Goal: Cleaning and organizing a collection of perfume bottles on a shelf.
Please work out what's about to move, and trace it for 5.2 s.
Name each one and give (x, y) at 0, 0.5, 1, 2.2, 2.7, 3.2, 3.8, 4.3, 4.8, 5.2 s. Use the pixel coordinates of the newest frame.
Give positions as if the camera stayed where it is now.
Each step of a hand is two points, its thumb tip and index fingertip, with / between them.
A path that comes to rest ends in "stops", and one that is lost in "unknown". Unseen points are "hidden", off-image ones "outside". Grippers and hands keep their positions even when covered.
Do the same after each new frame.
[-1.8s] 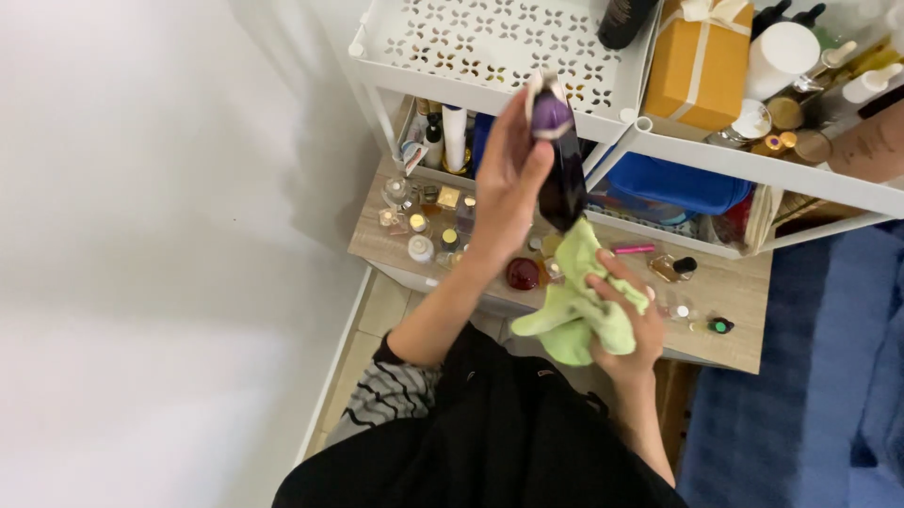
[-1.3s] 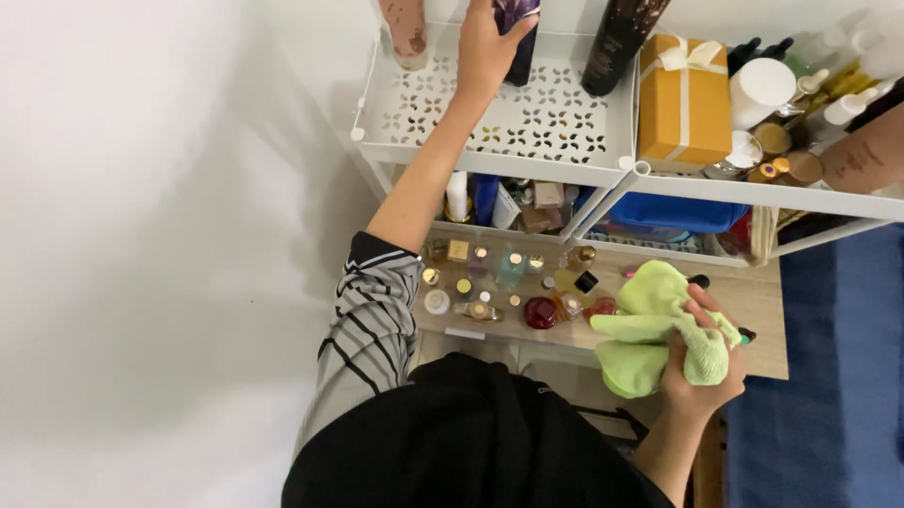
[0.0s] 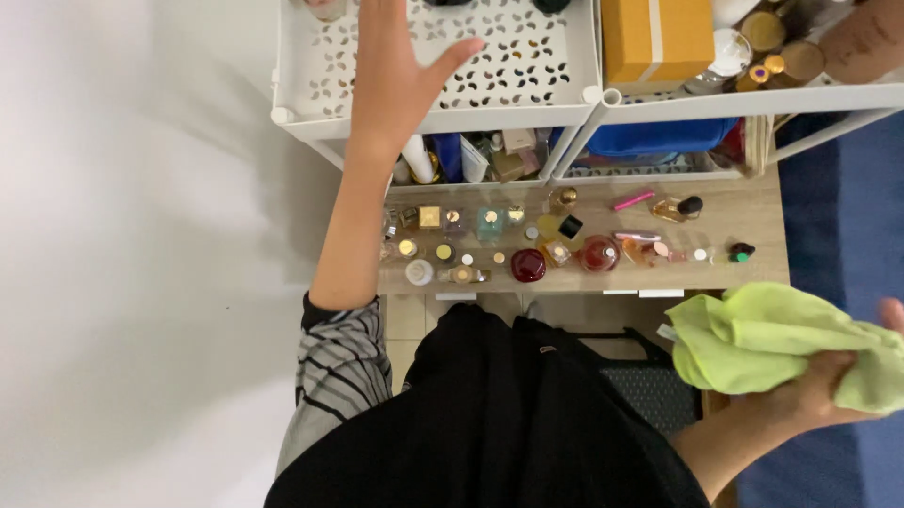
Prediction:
light green cloth: (777, 343) hidden hidden (543, 307) (497, 262) (475, 254) (478, 257) (628, 296) (638, 294) (624, 277)
teal perfume bottle with gold cap: (490, 223) (490, 223) (498, 222) (489, 267) (435, 226) (423, 234) (381, 162) outside outside outside
left hand: (479, 51)/outside (497, 238)/(506, 184) (504, 252)/(495, 183) (460, 269)/(475, 216) (392, 241)/(416, 177) (382, 238)/(445, 200) (362, 177)/(369, 110) outside outside outside

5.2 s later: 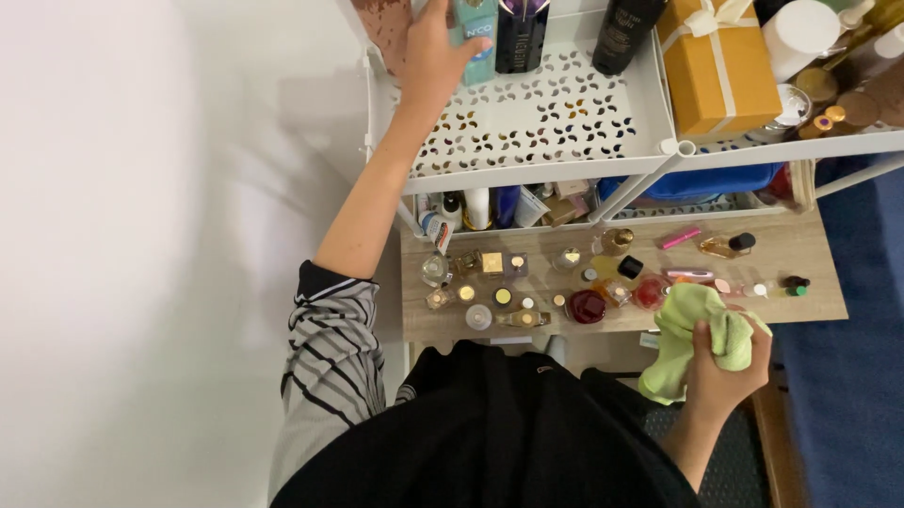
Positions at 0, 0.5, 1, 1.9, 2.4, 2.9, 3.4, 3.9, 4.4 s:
light green cloth: (695, 336) (702, 337) (714, 353) (515, 286) (470, 296) (487, 374) (456, 357) (422, 345) (475, 349)
lilac perfume bottle with gold cap: (517, 264) (517, 264) (517, 264) (474, 253) (445, 281) (443, 315) (406, 313) (370, 291) (428, 294)
left hand: (488, 41)/outside (522, 134)/(498, 89) (507, 278)/(527, 230) (485, 285)/(498, 247) (440, 307)/(468, 267) (406, 336)/(427, 243) (403, 314)/(419, 234) (383, 300)/(397, 234) (391, 300)/(418, 224)
right hand: (699, 320)/(731, 317) (701, 326)/(735, 323) (711, 341)/(746, 342) (477, 348)/(477, 314) (448, 337)/(459, 296) (500, 327)/(500, 288) (437, 350)/(437, 319) (407, 348)/(402, 319) (427, 357)/(460, 312)

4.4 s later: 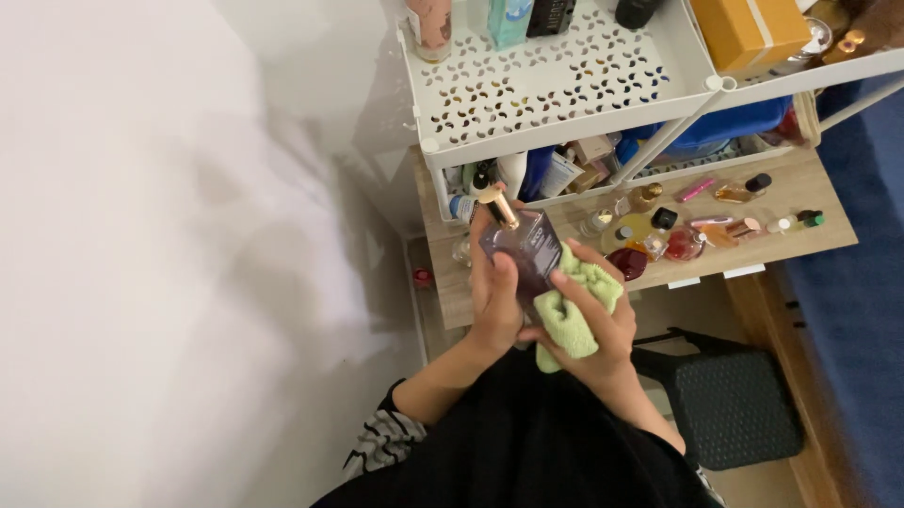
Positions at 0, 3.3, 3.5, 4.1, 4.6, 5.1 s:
light green cloth: (576, 303) (739, 257) (742, 269) (729, 255) (724, 257) (720, 256)
teal perfume bottle with gold cap: (510, 20) (510, 20) (510, 20) outside stops
lilac perfume bottle with gold cap: (525, 254) hidden outside stops
right hand: (521, 323)/(558, 269) (747, 238)/(766, 219) (752, 248)/(771, 231) (739, 236)/(761, 215) (730, 238)/(749, 219) (722, 238)/(741, 218)

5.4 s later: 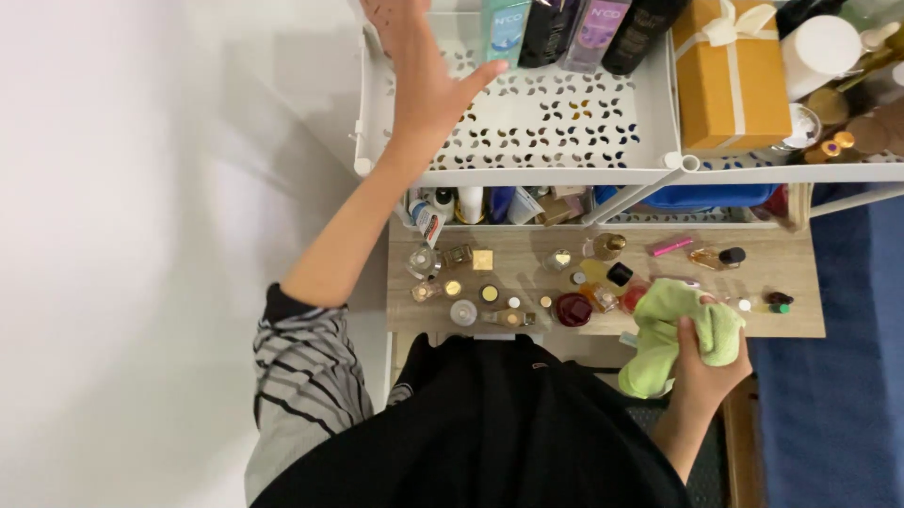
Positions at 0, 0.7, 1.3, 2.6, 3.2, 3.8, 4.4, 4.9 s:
light green cloth: (675, 332) (666, 343) (624, 346) (524, 330) (429, 325) (448, 354) (526, 332) (626, 342)
pale yellow perfume bottle with square gold cap: (483, 260) (483, 260) (513, 285) (429, 294) (386, 287) (381, 292) (443, 206) (477, 8)
left hand: (502, 72)/outside (478, 287)/(487, 239) (501, 304)/(500, 236) (360, 274)/(441, 247) (376, 328)/(404, 257) (340, 325)/(359, 243) (465, 244)/(452, 185) (486, 31)/outside
right hand: (683, 316)/(709, 299) (678, 331)/(705, 318) (636, 376)/(680, 338) (512, 353)/(571, 320) (401, 359)/(413, 306) (434, 344)/(461, 286) (521, 320)/(545, 310) (636, 331)/(666, 320)

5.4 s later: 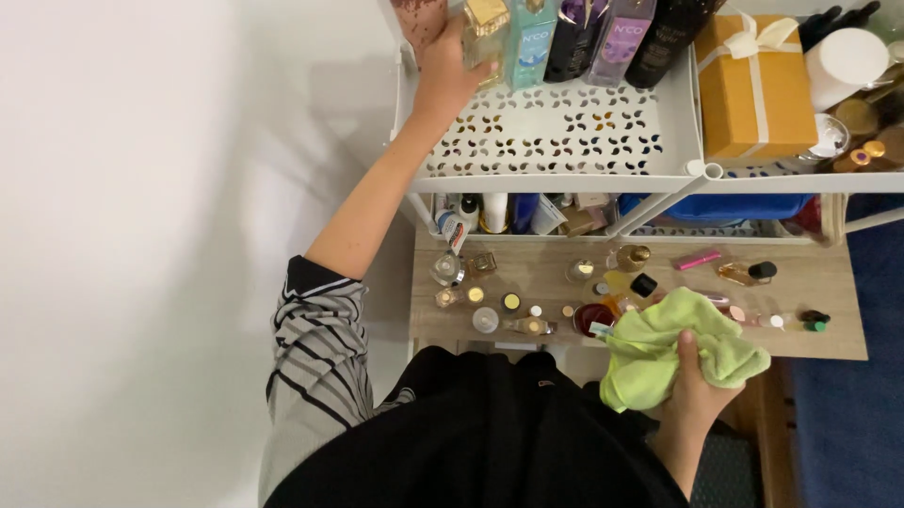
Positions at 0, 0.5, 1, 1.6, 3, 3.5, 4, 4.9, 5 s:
light green cloth: (671, 347) (664, 341) (655, 340) (652, 340) (668, 342) (667, 340) (669, 344) (712, 372) (740, 391)
dark purple perfume bottle: (575, 38) (575, 38) (575, 38) (575, 38) (568, 55) (563, 54) (575, 57) stops
lilac perfume bottle with gold cap: (621, 41) (621, 41) (621, 41) (621, 41) (621, 41) (621, 41) (615, 54) (619, 59) (619, 60)
pale yellow perfume bottle with square gold cap: (487, 40) (475, 54) (469, 57) (482, 47) stops
left hand: (494, 64)/(474, 21) (449, 65)/(443, 34) (465, 68)/(443, 27) (504, 74)/(475, 4) (591, 39)/(591, 1) (582, 40)/(589, 1) (609, 64)/(626, 3) unknown
right hand: (682, 334)/(715, 320) (671, 326)/(708, 309) (663, 326)/(706, 309) (656, 328)/(707, 309) (675, 329)/(704, 315) (675, 327)/(710, 311) (678, 332)/(712, 317) (726, 366)/(766, 355) (765, 394)/(802, 380)

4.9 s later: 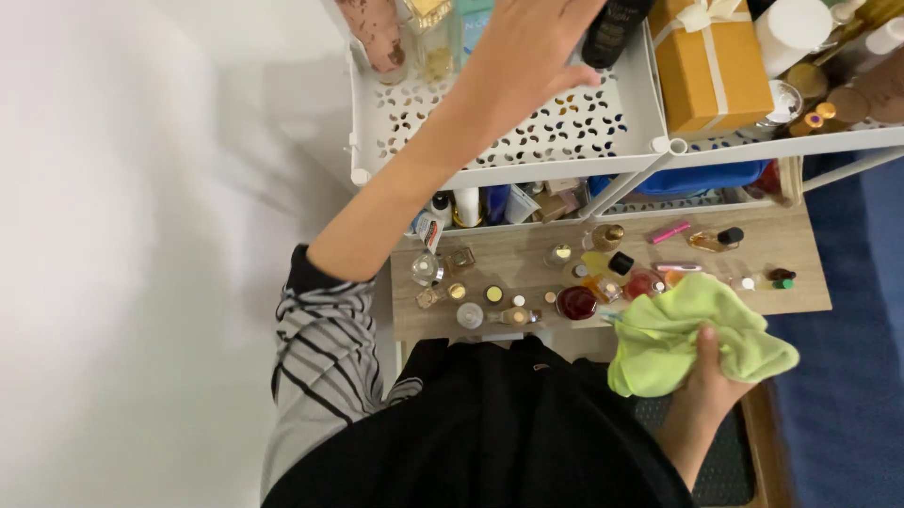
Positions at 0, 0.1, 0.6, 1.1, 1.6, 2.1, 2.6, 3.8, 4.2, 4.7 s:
light green cloth: (689, 334) (718, 349) (787, 436) (796, 413) (875, 364) (893, 350) (895, 355) (760, 333) (766, 336) (756, 331)
round perfume bottle with gold honeycomb top: (606, 236) (606, 236) (606, 236) (606, 236) hidden hidden hidden (696, 310) (699, 312) (629, 307)
right hand: (702, 327)/(738, 311) (741, 349)/(775, 331) (851, 489)/(860, 438) (851, 419)/(873, 415) outside outside outside (734, 332)/(761, 310) (729, 340)/(753, 316) (757, 330)/(771, 303)

